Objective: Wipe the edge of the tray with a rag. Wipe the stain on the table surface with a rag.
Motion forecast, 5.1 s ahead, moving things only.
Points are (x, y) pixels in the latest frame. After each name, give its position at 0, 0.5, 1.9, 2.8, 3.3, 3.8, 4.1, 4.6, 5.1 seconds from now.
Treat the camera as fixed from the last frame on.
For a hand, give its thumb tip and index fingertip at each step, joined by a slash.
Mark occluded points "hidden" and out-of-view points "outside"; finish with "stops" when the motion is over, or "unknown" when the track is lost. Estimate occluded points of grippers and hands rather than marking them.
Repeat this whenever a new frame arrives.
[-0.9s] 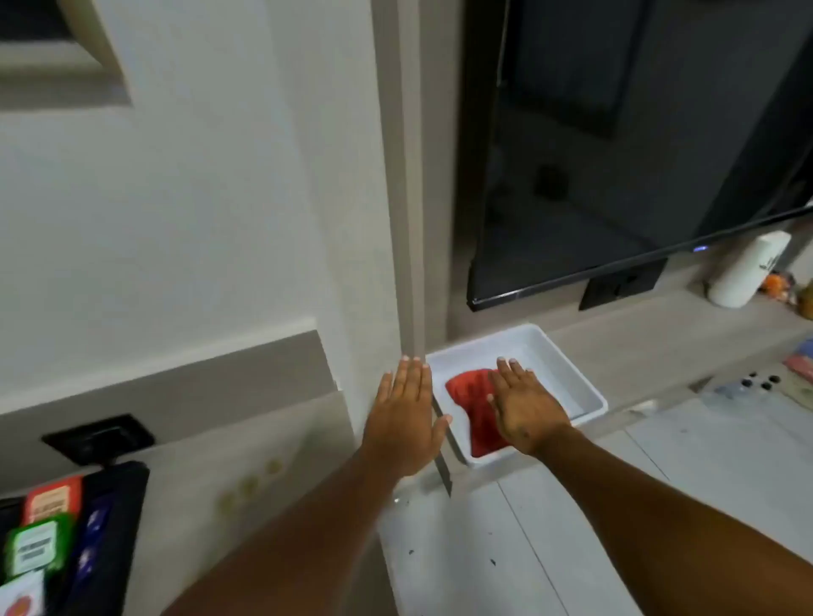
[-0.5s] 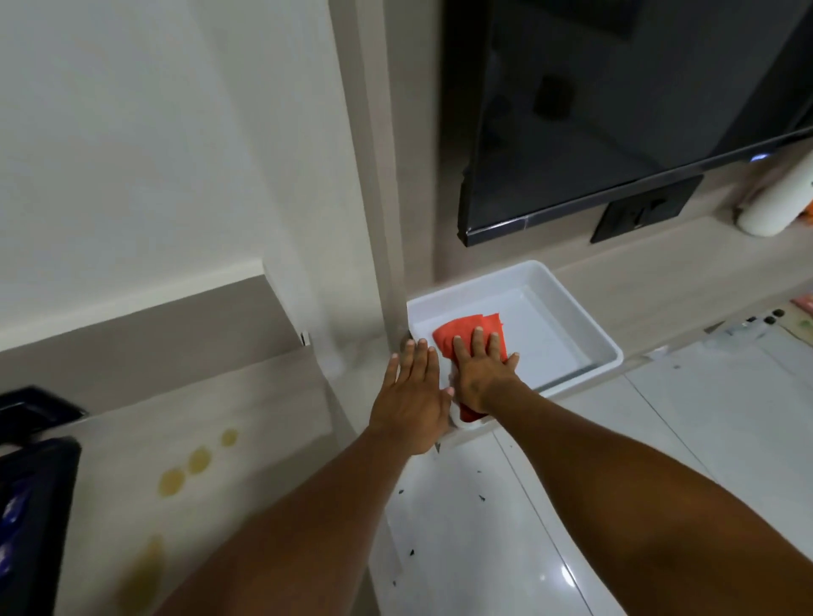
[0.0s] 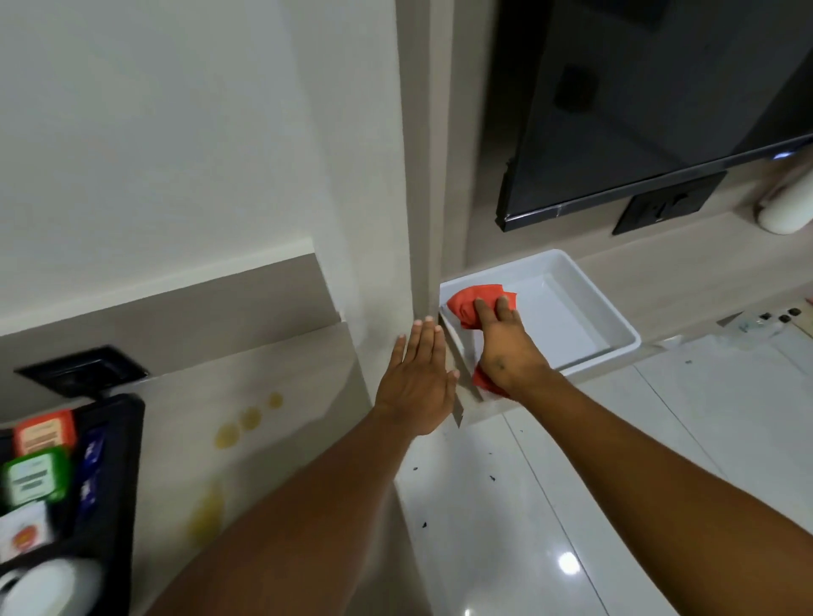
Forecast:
red rag: (485, 330) (370, 563) (328, 455) (269, 412) (233, 443) (211, 468) (181, 488) (223, 549) (257, 571)
left hand: (453, 368)/(437, 325) (269, 595)/(253, 529) outside/(171, 592) stops
right hand: (466, 347)/(480, 296) (342, 589)/(365, 513) (317, 454)/(324, 417) (264, 421)/(253, 398) (232, 451)/(217, 427) (207, 483)/(189, 458) (171, 510)/(159, 493) (191, 571)/(173, 554) (216, 587)/(208, 556)

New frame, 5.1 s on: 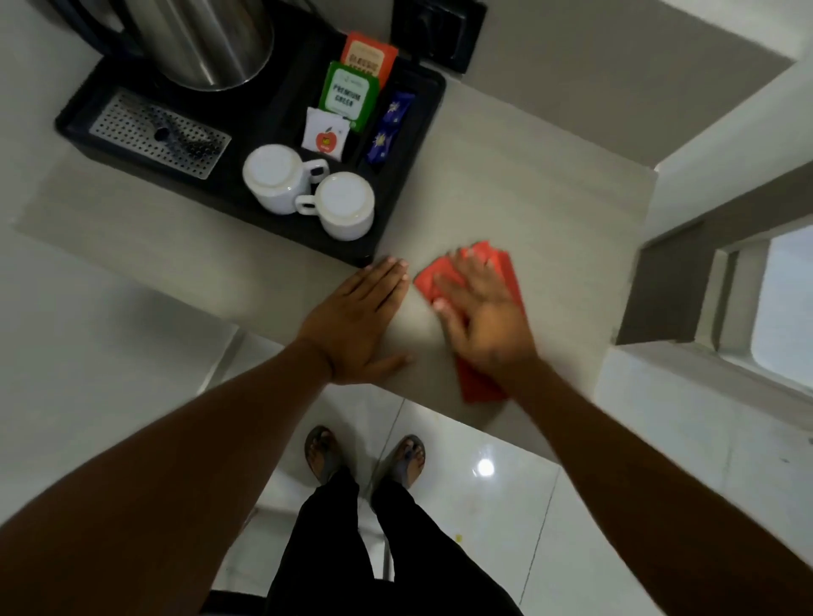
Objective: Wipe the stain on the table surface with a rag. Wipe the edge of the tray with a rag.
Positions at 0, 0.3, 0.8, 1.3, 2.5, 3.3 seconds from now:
red rag: (476, 315) (561, 312) (497, 383) (500, 354) (526, 302) (573, 383)
left hand: (410, 351)/(403, 273) (412, 350)/(403, 274) (403, 336)/(402, 277) (403, 334)/(402, 275) (404, 325)/(406, 274) (502, 357)/(500, 292)
right hand: (444, 301)/(443, 273) (544, 280)/(544, 257) (468, 356)/(481, 322) (465, 325)/(494, 297) (507, 272)/(525, 249) (583, 363)/(596, 332)

